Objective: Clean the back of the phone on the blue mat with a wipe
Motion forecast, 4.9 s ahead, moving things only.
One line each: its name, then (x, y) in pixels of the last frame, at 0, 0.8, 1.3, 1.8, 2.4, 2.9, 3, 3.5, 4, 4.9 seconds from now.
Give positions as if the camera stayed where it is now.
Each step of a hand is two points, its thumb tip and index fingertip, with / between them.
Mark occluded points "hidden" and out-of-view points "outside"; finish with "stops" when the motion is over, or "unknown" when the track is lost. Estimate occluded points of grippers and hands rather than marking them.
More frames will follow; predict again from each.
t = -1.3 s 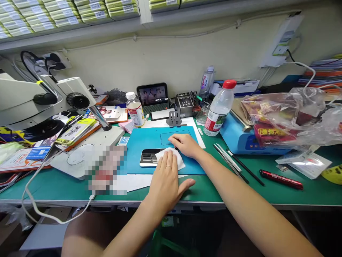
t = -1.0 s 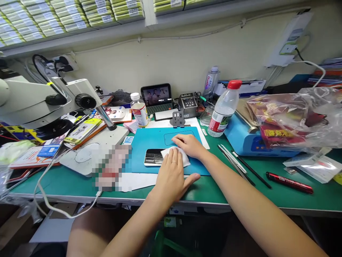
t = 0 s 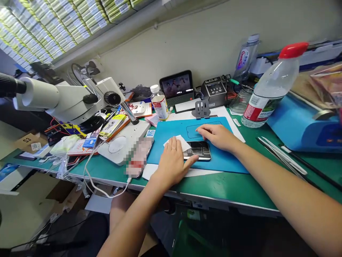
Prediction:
white wipe: (180, 143) (203, 151) (195, 153) (185, 149) (173, 146) (180, 149) (178, 156) (187, 147) (184, 144) (178, 129)
left hand: (197, 158)/(179, 142) (242, 182)/(208, 149) (219, 179)/(196, 149) (210, 174)/(189, 148) (191, 164)/(175, 145) (204, 169)/(182, 146) (208, 183)/(182, 153) (218, 167)/(196, 144) (205, 158)/(193, 142) (184, 126)/(184, 123)
right hand: (198, 131)/(197, 135) (198, 130)/(195, 129) (198, 130)/(195, 130) (198, 130)/(195, 131) (198, 129)/(196, 130) (197, 130)/(196, 130) (197, 130)/(195, 130) (197, 131)/(195, 131) (202, 130)/(202, 119) (201, 132)/(203, 123)

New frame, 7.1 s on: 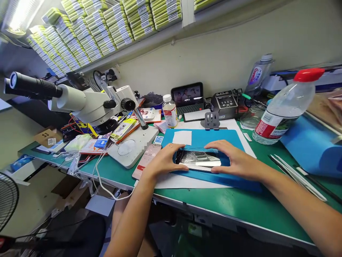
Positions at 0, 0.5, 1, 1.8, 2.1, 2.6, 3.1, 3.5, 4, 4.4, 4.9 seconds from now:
white wipe: (182, 138) (182, 138) (182, 138) (182, 138) (182, 138) (182, 138) (182, 138) (182, 138) (182, 138) (182, 138) (204, 147)
left hand: (189, 170)/(187, 146) (188, 170)/(188, 149) (188, 168)/(189, 150) (189, 169)/(190, 150) (189, 170)/(190, 150) (189, 170)/(190, 151) (189, 170)/(190, 150) (189, 170)/(189, 149) (188, 169)/(188, 148) (189, 162)/(188, 148) (198, 146)/(195, 146)
right hand: (211, 171)/(203, 150) (210, 173)/(201, 150) (210, 175)/(201, 149) (213, 175)/(204, 152) (214, 175)/(205, 152) (214, 174)/(204, 151) (213, 174)/(204, 151) (214, 174)/(204, 151) (214, 174)/(205, 149) (216, 149)/(209, 144) (219, 144)/(212, 144)

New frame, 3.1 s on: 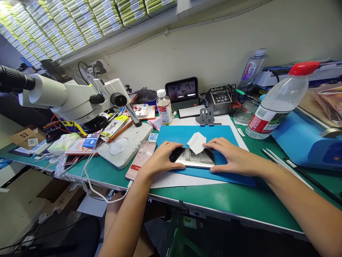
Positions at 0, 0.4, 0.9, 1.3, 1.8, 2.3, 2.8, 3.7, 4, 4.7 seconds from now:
white wipe: (197, 143) (197, 143) (197, 143) (197, 143) (199, 142) (176, 135) (167, 160) (170, 158) (174, 158) (207, 157)
left hand: (185, 166)/(186, 146) (185, 167)/(185, 146) (184, 166)/(184, 144) (185, 159)/(184, 145) (193, 142)/(190, 142) (168, 130)/(171, 130) (163, 155)/(168, 157) (173, 153)/(171, 155) (175, 153)/(173, 154) (208, 155)/(208, 152)
right hand: (209, 170)/(200, 147) (210, 170)/(199, 146) (210, 170)/(200, 145) (211, 145)/(204, 140) (214, 140)/(207, 139) (215, 141)/(208, 142) stops

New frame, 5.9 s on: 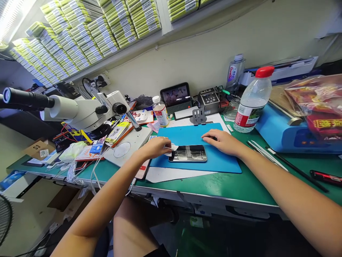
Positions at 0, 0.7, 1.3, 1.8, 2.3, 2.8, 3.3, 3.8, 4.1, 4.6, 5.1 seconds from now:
white wipe: (172, 148) (175, 150) (161, 138) (172, 150) (173, 147) (169, 156) (170, 154) (173, 154) (173, 157) (173, 159) (173, 161)
left hand: (170, 150)/(169, 150) (171, 150)/(170, 151) (162, 138)/(162, 141) (173, 159)/(175, 154) (174, 156)/(175, 151) (170, 166)/(171, 163) (174, 165)/(170, 152) (172, 155)/(172, 154) (171, 159)/(172, 154) (168, 160)/(172, 156) (169, 166)/(174, 159)

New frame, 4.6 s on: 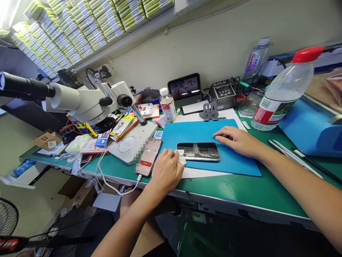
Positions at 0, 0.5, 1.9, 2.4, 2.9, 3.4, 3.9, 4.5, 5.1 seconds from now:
white wipe: (182, 157) (182, 160) (214, 148) (189, 154) (196, 156) (214, 151) (181, 157) (181, 165) (182, 153)
left hand: (177, 158)/(180, 154) (178, 164)/(183, 157) (207, 152)/(211, 147) (185, 157)/(190, 149) (201, 164)/(196, 151) (226, 159)/(208, 142) (186, 166)/(179, 150) (188, 172)/(180, 155) (189, 158)/(180, 147)
right hand: (215, 137)/(212, 138) (216, 137)/(213, 139) (225, 127)/(213, 136) (234, 124)/(213, 136) (226, 132)/(208, 132) (232, 128)/(213, 123) (232, 128)/(209, 132) (230, 128)/(209, 135) (230, 129)/(209, 136)

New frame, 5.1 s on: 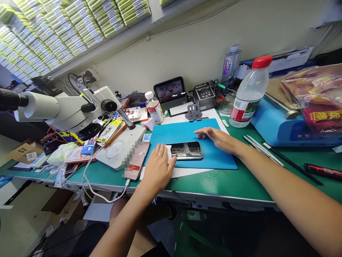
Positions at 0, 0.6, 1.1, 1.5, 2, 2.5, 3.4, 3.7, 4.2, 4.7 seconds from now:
white wipe: (168, 153) (168, 156) (170, 154) (170, 154) (195, 146) (200, 147) (175, 152) (171, 146) (168, 154) (184, 143)
left hand: (174, 157)/(166, 147) (174, 158)/(167, 151) (170, 156)/(169, 152) (170, 156)/(168, 152) (201, 152)/(193, 142) (209, 161)/(200, 144) (180, 166)/(178, 150) (185, 162)/(174, 142) (178, 168)/(167, 148) (195, 154)/(182, 138)

